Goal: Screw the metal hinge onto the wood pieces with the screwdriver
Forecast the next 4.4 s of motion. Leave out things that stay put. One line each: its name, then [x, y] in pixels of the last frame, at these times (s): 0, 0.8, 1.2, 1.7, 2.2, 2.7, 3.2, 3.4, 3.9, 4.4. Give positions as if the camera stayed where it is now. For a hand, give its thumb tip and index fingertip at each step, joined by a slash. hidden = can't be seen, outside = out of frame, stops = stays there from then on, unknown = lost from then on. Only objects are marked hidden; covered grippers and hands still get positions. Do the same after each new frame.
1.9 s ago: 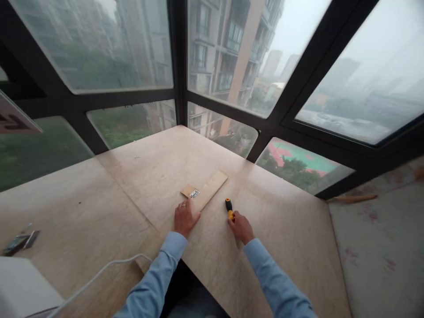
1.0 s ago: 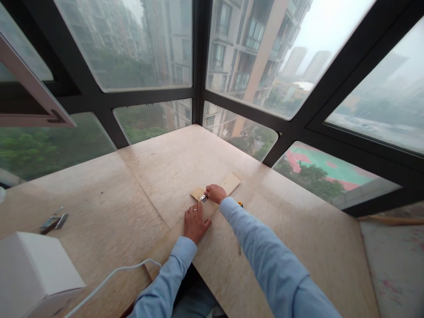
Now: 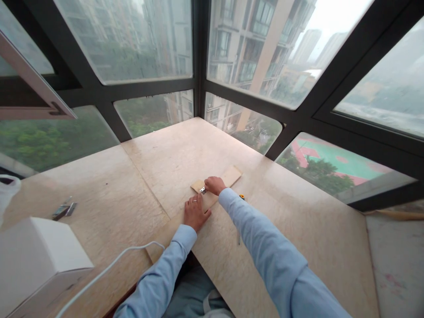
yellow and black screwdriver: [241, 198] [241, 198] [258, 213] [304, 231] [364, 239] [321, 179] [273, 164] [272, 168] [277, 175] [282, 178]
long wooden plank: [208, 201] [208, 201] [208, 201] [208, 201] [208, 201] [229, 223] [221, 229] stops
small wooden block: [197, 185] [197, 185] [197, 185] [197, 185] [197, 185] [197, 185] [219, 201] stops
metal hinge: [203, 190] [234, 207] [234, 207] [234, 207] [234, 207] [234, 207] [230, 206] [230, 206] [232, 207] [233, 207]
left hand: [208, 208]/[201, 194] [206, 208]/[200, 193] [215, 217]/[208, 203] [218, 225]/[211, 210] [225, 230]/[220, 214] [227, 225]/[218, 210] [221, 210]/[212, 202] [222, 206]/[215, 201] [224, 206]/[220, 203] [226, 208]/[221, 203]
right hand: [204, 188]/[207, 185] [234, 197]/[231, 200] [242, 211]/[249, 206] [263, 220]/[260, 226] [296, 236]/[294, 228] [263, 203]/[266, 199] [241, 196]/[244, 191] [242, 197]/[245, 191] stops

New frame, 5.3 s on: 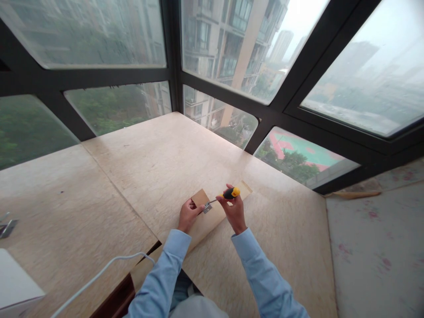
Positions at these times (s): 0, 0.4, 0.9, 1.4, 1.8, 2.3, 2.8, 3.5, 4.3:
right hand: [218, 197]/[227, 185] [220, 195]/[230, 181] [222, 195]/[235, 183] [221, 195]/[233, 182] [222, 196]/[237, 181] [219, 197]/[233, 181] [222, 196]/[235, 183] [220, 196]/[229, 192] [224, 199]/[230, 188]

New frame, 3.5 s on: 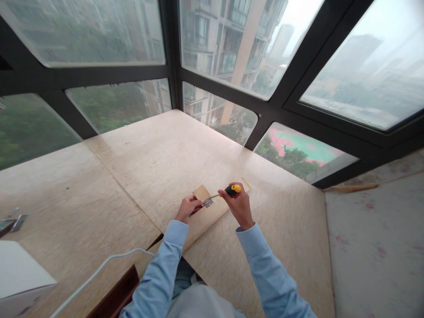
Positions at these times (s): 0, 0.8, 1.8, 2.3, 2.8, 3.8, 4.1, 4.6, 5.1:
right hand: [220, 190]/[229, 186] [225, 192]/[230, 182] [228, 191]/[233, 188] [228, 193]/[240, 180] [230, 195]/[244, 179] [234, 189]/[236, 191] [233, 197]/[241, 182] [235, 189]/[241, 191] [231, 188]/[235, 189]

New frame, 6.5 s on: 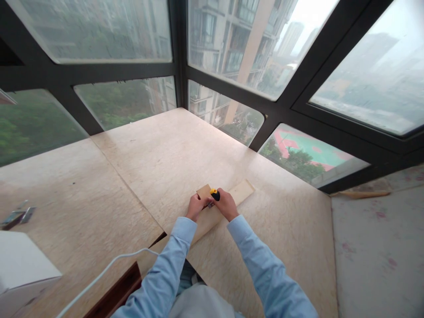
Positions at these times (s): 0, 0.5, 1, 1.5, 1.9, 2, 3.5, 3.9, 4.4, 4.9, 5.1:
yellow and black screwdriver: [217, 197] [216, 200] [216, 202] [216, 202] [211, 199] [211, 199] [203, 189] [201, 195] [202, 194] stops
small wooden block: [204, 192] [203, 191] [205, 191] [205, 191] [199, 189] [199, 189] [190, 184] stops
metal hinge: [210, 205] [209, 205] hidden hidden hidden hidden [198, 194] stops
left hand: [212, 199]/[208, 195] [212, 198]/[208, 194] [213, 199]/[209, 195] [213, 198]/[208, 195] [207, 197]/[203, 196] [206, 197]/[202, 197] [197, 189]/[194, 187] stops
right hand: [212, 198]/[215, 197] [213, 200]/[213, 198] [213, 201]/[213, 199] [213, 201]/[212, 198] [209, 199]/[210, 196] [207, 198]/[210, 196] [201, 189]/[202, 189] stops

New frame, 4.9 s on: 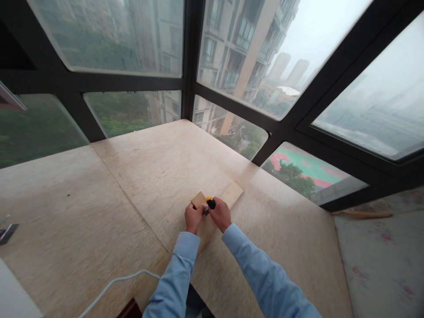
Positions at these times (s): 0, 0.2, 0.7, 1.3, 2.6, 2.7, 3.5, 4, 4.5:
yellow and black screwdriver: [214, 206] [212, 208] [214, 206] [211, 206] [211, 205] [214, 203] [206, 183] [215, 183] [247, 199]
right hand: [209, 205]/[210, 207] [209, 207]/[208, 207] [208, 206]/[211, 207] [210, 207]/[209, 204] [210, 206]/[208, 203] [211, 204]/[209, 203] [202, 186]/[205, 185] [211, 186]/[213, 182] [243, 193]/[246, 191]

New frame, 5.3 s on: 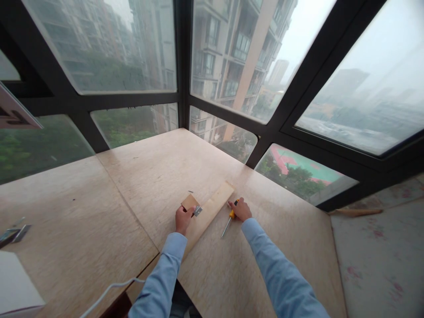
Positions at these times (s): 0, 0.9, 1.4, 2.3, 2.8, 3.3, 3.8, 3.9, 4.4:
right hand: [231, 202]/[238, 202] [196, 213]/[197, 213] stops

